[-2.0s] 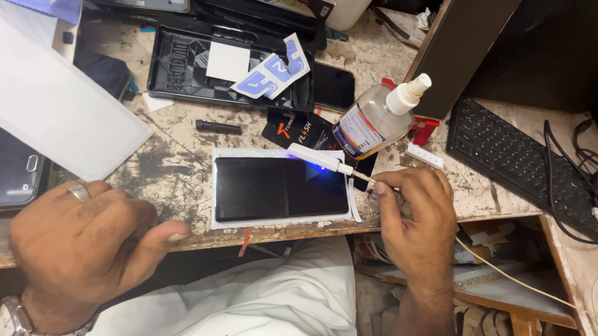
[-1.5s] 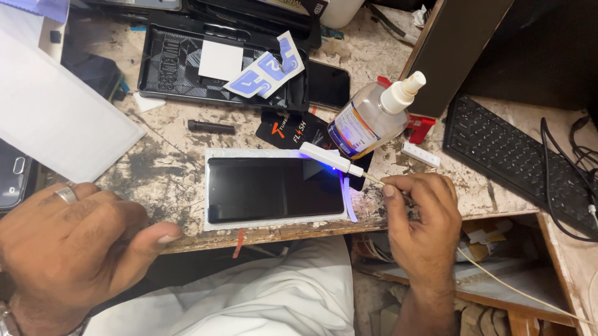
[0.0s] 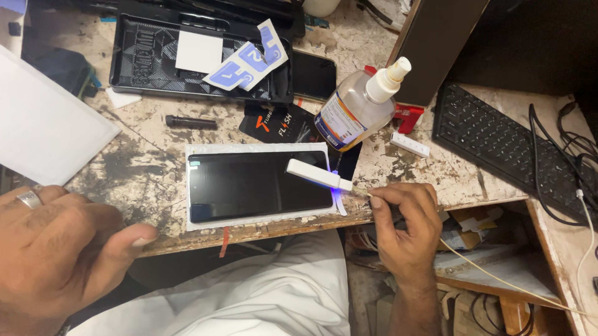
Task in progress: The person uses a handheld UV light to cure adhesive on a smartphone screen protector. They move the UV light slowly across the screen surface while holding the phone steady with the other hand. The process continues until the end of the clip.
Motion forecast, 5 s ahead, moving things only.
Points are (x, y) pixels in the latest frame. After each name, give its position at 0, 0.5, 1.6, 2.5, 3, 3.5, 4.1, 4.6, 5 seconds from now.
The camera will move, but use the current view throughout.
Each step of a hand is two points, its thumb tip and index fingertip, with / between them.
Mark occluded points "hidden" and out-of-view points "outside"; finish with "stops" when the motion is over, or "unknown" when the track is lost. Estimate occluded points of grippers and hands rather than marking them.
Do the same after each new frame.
white UV lamp with cable: (318, 175) (317, 186) (311, 198) (321, 155) (323, 153) (324, 151) (323, 153) (316, 156) (310, 159)
right hand: (374, 197)/(376, 192) (377, 203)/(378, 199) (373, 213)/(376, 209) (369, 205)/(372, 196) (371, 202)/(373, 194) (370, 201)/(373, 193) (368, 204)/(371, 195) (365, 205)/(368, 196) (359, 207)/(363, 197)

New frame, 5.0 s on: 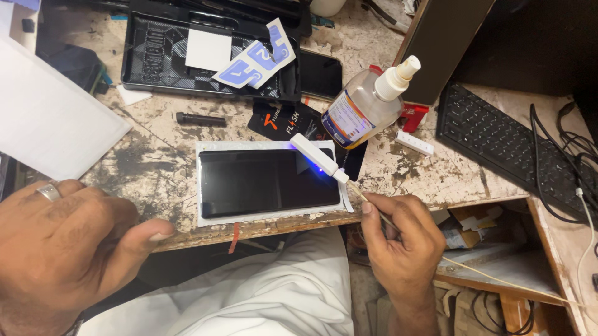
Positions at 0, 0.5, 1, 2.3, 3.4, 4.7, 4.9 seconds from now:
white UV lamp with cable: (318, 157) (304, 158) (287, 155) (238, 159) (221, 194) (245, 208) (252, 207)
left hand: (174, 228)/(126, 228) (184, 222)/(119, 230) (184, 224)/(122, 228) (187, 223)/(117, 233) (185, 219)/(117, 232) stops
right hand: (366, 204)/(370, 194) (355, 203)/(359, 192) (342, 201)/(345, 188) (301, 204)/(301, 189) (292, 229)/(292, 215) (310, 234)/(312, 221) (315, 233)/(316, 221)

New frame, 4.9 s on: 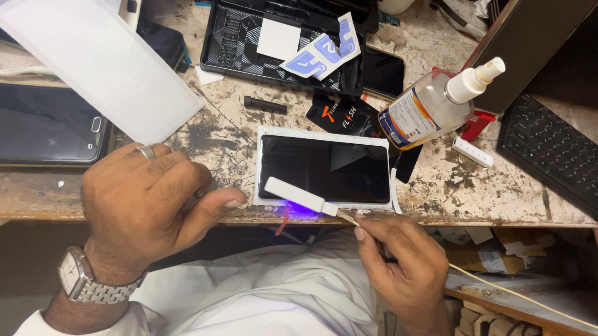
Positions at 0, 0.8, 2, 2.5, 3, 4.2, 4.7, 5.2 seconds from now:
white UV lamp with cable: (299, 196) (288, 181) (287, 154) (296, 146) (333, 164) (275, 169) (277, 169) (282, 161)
left hand: (246, 194)/(193, 196) (246, 194)/(193, 196) (222, 207)/(196, 192) (299, 216)/(296, 195) (338, 227)/(362, 203) (278, 226)/(306, 213) (281, 223)/(312, 210) (297, 215)/(316, 200)
right hand: (358, 231)/(362, 218) (345, 227)/(350, 216) (340, 206)/(347, 202) (348, 201)/(354, 192) (373, 229)/(387, 221) (471, 116)/(488, 86) (473, 194)/(472, 184) (375, 245)/(376, 233)

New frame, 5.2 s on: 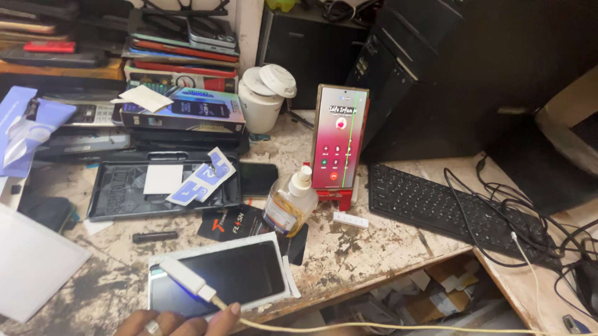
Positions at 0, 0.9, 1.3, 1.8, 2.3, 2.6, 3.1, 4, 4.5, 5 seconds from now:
white UV lamp with cable: (187, 278) (178, 272) (173, 263) (194, 257) (209, 252) (225, 247) (247, 244) (271, 239) (279, 246) (284, 260)
left hand: (214, 330)/(227, 307) (142, 321)/(121, 290) (116, 317)/(98, 293) (118, 316)/(99, 294) (118, 316)/(100, 294) (118, 317)/(99, 295) (118, 319)/(99, 295) (109, 326)/(100, 298) (116, 325)/(101, 295) (118, 325)/(102, 295)
right hand: (291, 334)/(290, 321) (251, 313)/(253, 303) (250, 296)/(250, 289) (269, 288)/(269, 278) (280, 281)/(281, 271) (293, 278)/(295, 268) (315, 275)/(316, 265) (327, 287)/(330, 276) (330, 303)/(333, 292) (334, 316)/(336, 309)

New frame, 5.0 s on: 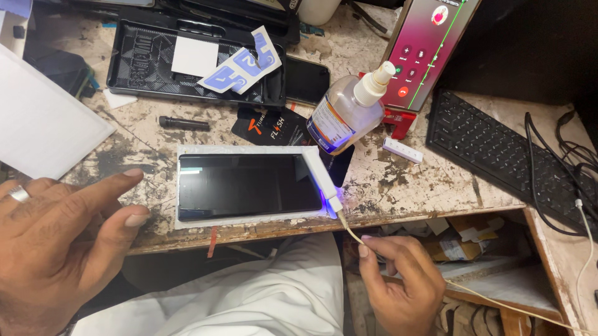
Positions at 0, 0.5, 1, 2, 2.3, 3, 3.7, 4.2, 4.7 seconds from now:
white UV lamp with cable: (322, 179) (306, 203) (287, 198) (219, 207) (206, 211) (198, 214) (208, 179) (206, 167) (215, 159)
left hand: (149, 209)/(131, 176) (152, 206)/(134, 177) (154, 203)/(133, 176) (155, 204)/(136, 175) (153, 203)/(134, 178) (151, 202)/(133, 175) (153, 202)/(132, 178) (151, 201)/(132, 175) (230, 234)/(246, 208)
right hand: (366, 244)/(371, 238) (367, 251)/(372, 244) (350, 248)/(355, 243) (300, 237)/(306, 231) (291, 235)/(295, 230) (286, 233)/(289, 228) (291, 214)/(296, 205) (289, 205)/(293, 196) (292, 213)/(295, 204)

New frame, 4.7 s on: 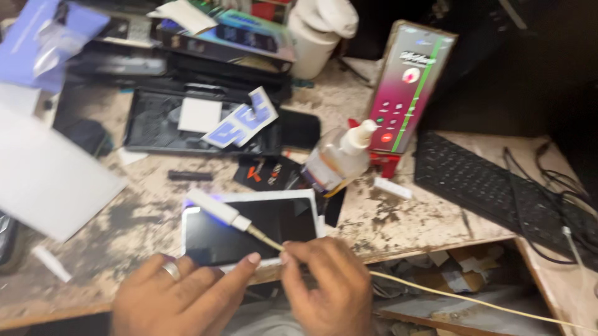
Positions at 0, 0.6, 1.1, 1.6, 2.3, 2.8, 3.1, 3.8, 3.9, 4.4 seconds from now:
large bronze-edged smartphone: (408, 88) (408, 88) (408, 88) (408, 88) (408, 88) (417, 103) (429, 119) stops
red phone stand: (385, 162) (385, 162) (385, 162) (385, 162) (382, 164) (382, 174) (384, 188) stops
small white LED bar without cable: (392, 188) (392, 188) (392, 188) (392, 188) (401, 198) (407, 206) (411, 211) (401, 218) stops
left hand: (231, 280)/(246, 255) (251, 276)/(268, 250) (247, 281)/(267, 251) (246, 278)/(265, 251) (246, 277)/(263, 253) (243, 276)/(262, 254) (245, 277)/(262, 254) (250, 281)/(268, 256) (251, 282)/(268, 256) (258, 279)/(269, 254)
right hand: (290, 256)/(293, 248) (286, 274)/(290, 265) (297, 309)/(303, 311) (302, 320)/(305, 314) (377, 171)/(422, 131) (383, 182)/(420, 145) (389, 198)/(428, 166) (355, 325)/(343, 314) outside (293, 270)/(290, 253)

